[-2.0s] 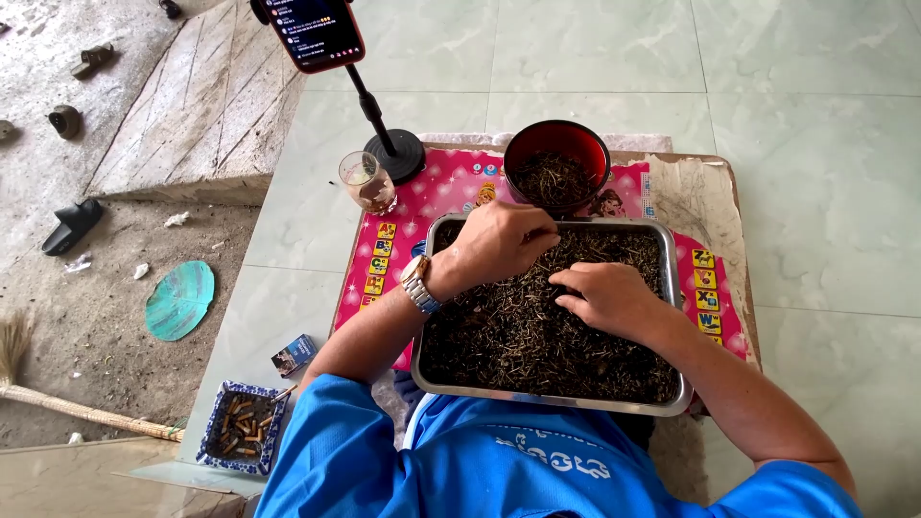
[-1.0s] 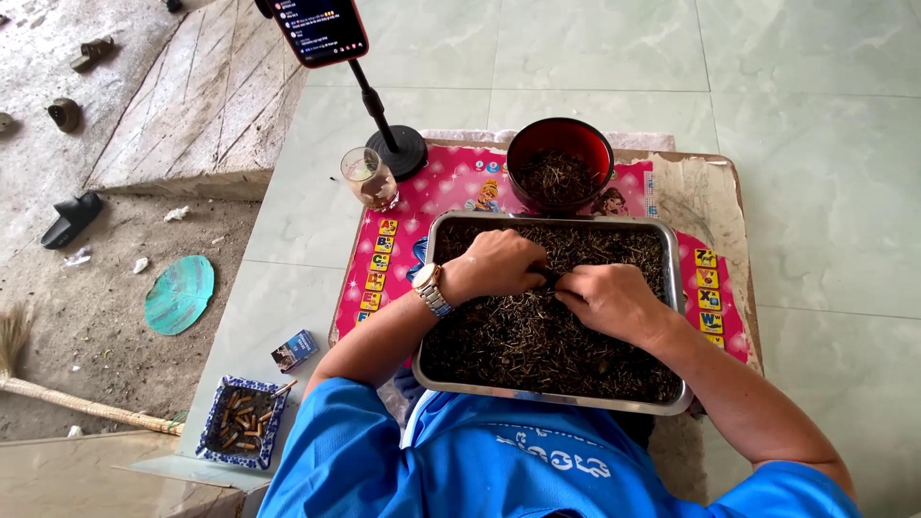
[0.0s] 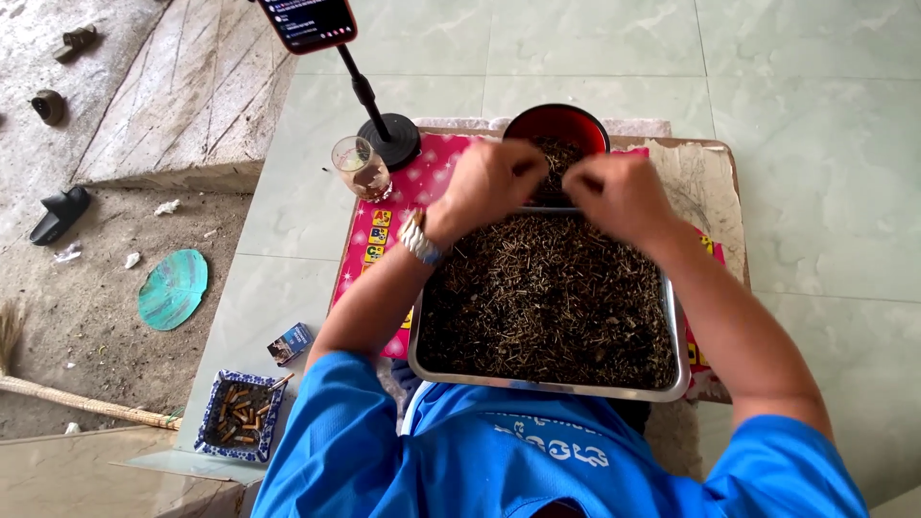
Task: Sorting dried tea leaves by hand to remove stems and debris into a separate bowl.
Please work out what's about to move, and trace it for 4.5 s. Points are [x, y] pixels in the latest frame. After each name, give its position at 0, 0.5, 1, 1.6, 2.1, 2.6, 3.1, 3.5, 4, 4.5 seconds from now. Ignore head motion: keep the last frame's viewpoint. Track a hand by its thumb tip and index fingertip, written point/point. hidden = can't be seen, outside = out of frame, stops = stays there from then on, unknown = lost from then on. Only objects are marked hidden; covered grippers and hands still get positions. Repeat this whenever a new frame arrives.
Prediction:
left hand: [541, 173]/[544, 169] [496, 287]/[494, 247] [532, 309]/[542, 249] [520, 303]/[521, 291] [519, 293]/[508, 288] [525, 287]/[519, 288] [512, 292]/[507, 289] [517, 306]/[511, 302] [517, 260]/[514, 257] [530, 214]/[531, 202]
right hand: [564, 172]/[569, 185] [595, 289]/[595, 253] [546, 305]/[532, 261] [567, 305]/[561, 289] [573, 298]/[579, 299] [576, 211]/[577, 214] [562, 317]/[554, 288] [561, 302]/[567, 301] [560, 294]/[567, 296] [563, 213]/[577, 219]

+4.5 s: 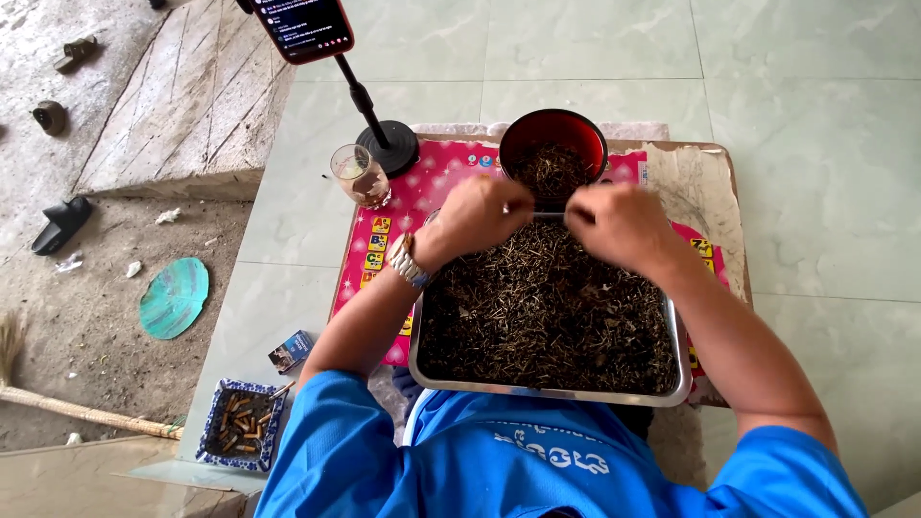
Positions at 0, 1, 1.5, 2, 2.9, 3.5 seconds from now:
left hand: [530, 217]/[531, 205] [516, 289]/[519, 279] [521, 282]/[526, 277] [519, 277]/[519, 264] [507, 268]/[508, 255] [241, 6]/outside
right hand: [563, 216]/[577, 222] [548, 289]/[561, 286] [555, 246]/[554, 247] [556, 237]/[542, 215] [557, 301]/[555, 286] [558, 307]/[554, 282]

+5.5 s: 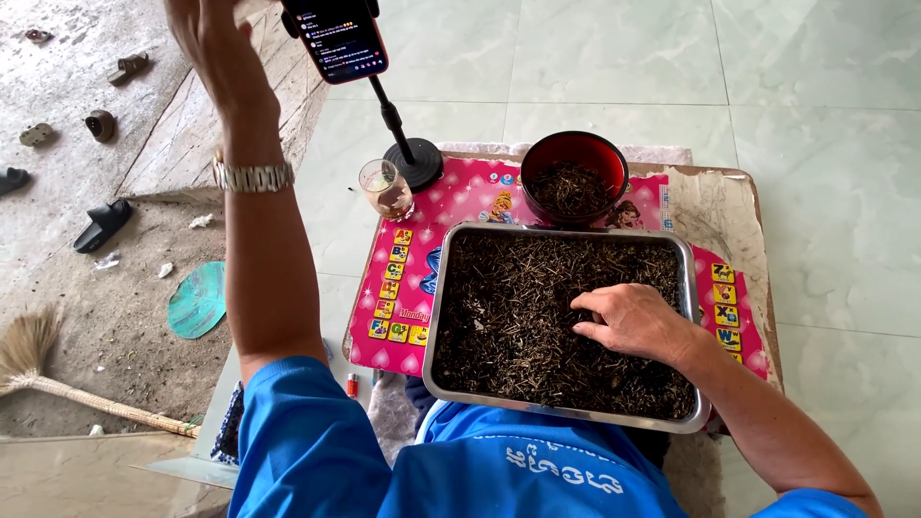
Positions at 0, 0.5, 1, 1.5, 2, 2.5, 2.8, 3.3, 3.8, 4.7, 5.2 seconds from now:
right hand: [575, 329]/[571, 303] [575, 332]/[570, 305] [574, 314]/[581, 312] [570, 333]/[574, 309] [571, 332]/[574, 309] [569, 328]/[571, 305] [568, 329]/[568, 306] [572, 327]/[572, 299] [581, 323]/[595, 316] [575, 322]/[577, 317] [574, 323]/[577, 321]

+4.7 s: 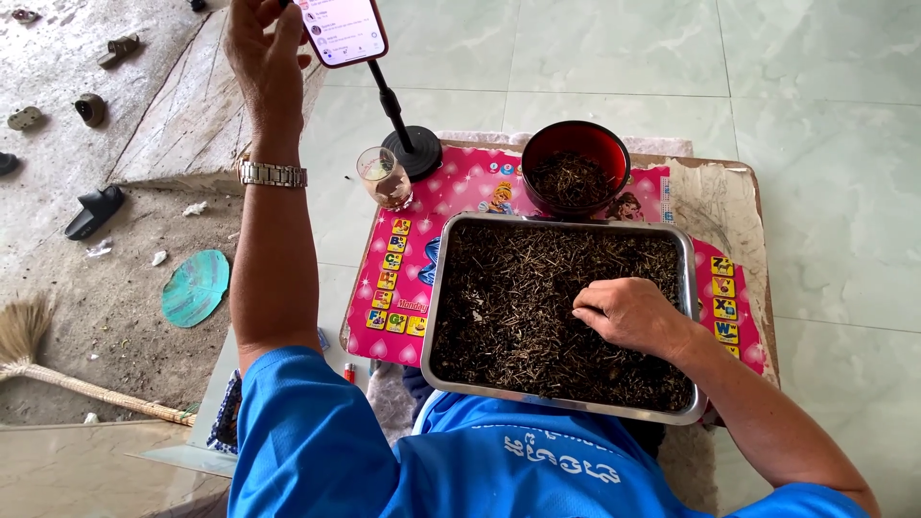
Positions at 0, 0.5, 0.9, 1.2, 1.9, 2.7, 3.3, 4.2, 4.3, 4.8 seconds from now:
left hand: [292, 9]/[287, 3] outside outside/[282, 9] outside outside [328, 8]/outside [528, 252]/[529, 238] [535, 304]/[535, 303] [538, 308]/[536, 308] [541, 294]/[536, 285]
right hand: [574, 313]/[576, 308] [573, 314]/[576, 311] [572, 315]/[575, 311] [568, 329]/[572, 307] [576, 311]/[579, 317] [576, 312]/[578, 317] [574, 301]/[573, 302] [567, 315]/[562, 295] [566, 310]/[568, 303] [570, 285]/[572, 290]

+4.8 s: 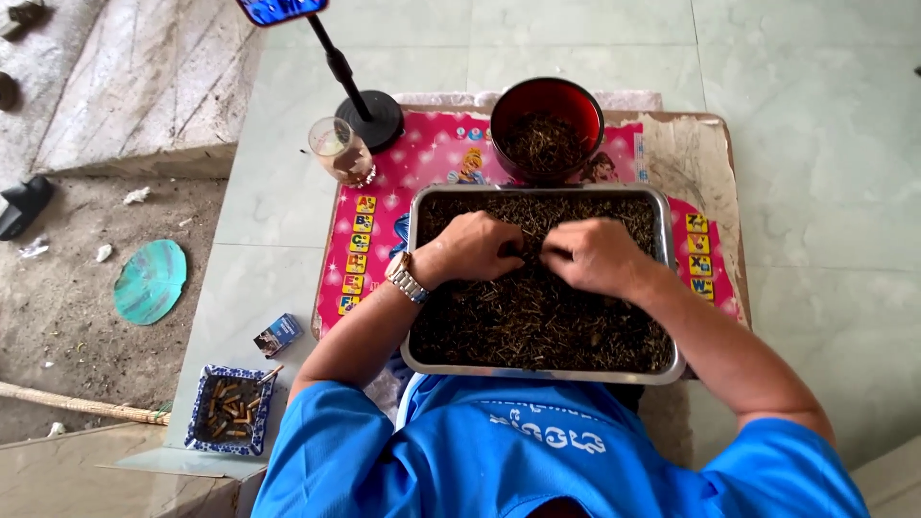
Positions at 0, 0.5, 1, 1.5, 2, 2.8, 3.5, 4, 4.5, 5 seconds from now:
left hand: [519, 263]/[514, 254] [514, 232]/[515, 221] [516, 244]/[516, 237] [527, 214]/[526, 213] [521, 204]/[528, 206] [513, 239]/[525, 230] [528, 175]/[534, 174] [520, 214]/[503, 218] [525, 233]/[520, 231] [523, 217]/[532, 221]
right hand: [548, 251]/[551, 256] [546, 215]/[543, 208] [549, 252]/[549, 243] [547, 256]/[549, 248] [544, 255]/[546, 246] [554, 241]/[548, 227] [549, 239]/[546, 234] [549, 238]/[543, 232] [547, 238]/[547, 234] [562, 245]/[555, 237]

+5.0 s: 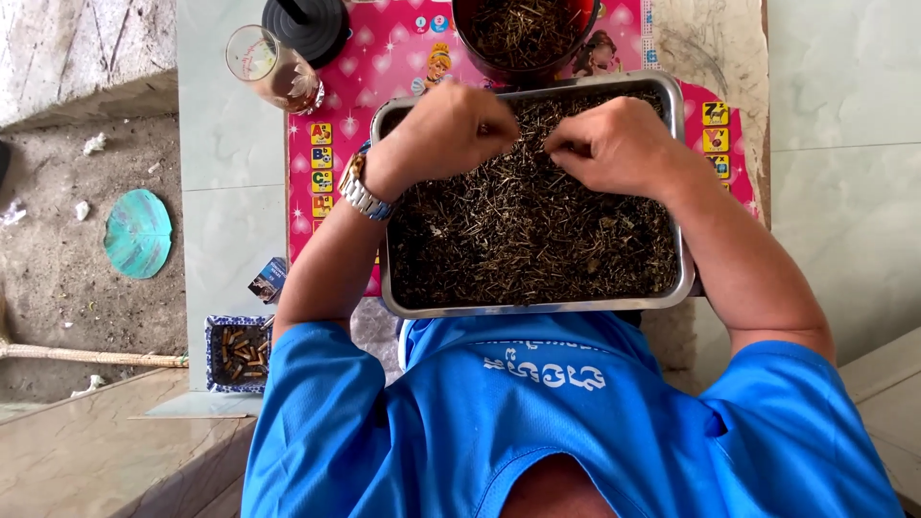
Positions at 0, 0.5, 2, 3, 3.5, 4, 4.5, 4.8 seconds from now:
left hand: [505, 132]/[515, 136] [500, 183]/[498, 175] [480, 172]/[480, 163] [478, 163]/[477, 155] [474, 142]/[479, 123] [449, 177]/[440, 161] [496, 187]/[506, 177] [515, 186]/[527, 162]
right hand: [555, 160]/[546, 151] [555, 185]/[553, 180] [540, 159]/[532, 140] [586, 124]/[581, 102] [627, 135]/[625, 129] [619, 146]/[626, 144] [596, 125]/[591, 127] [566, 50]/[569, 35]

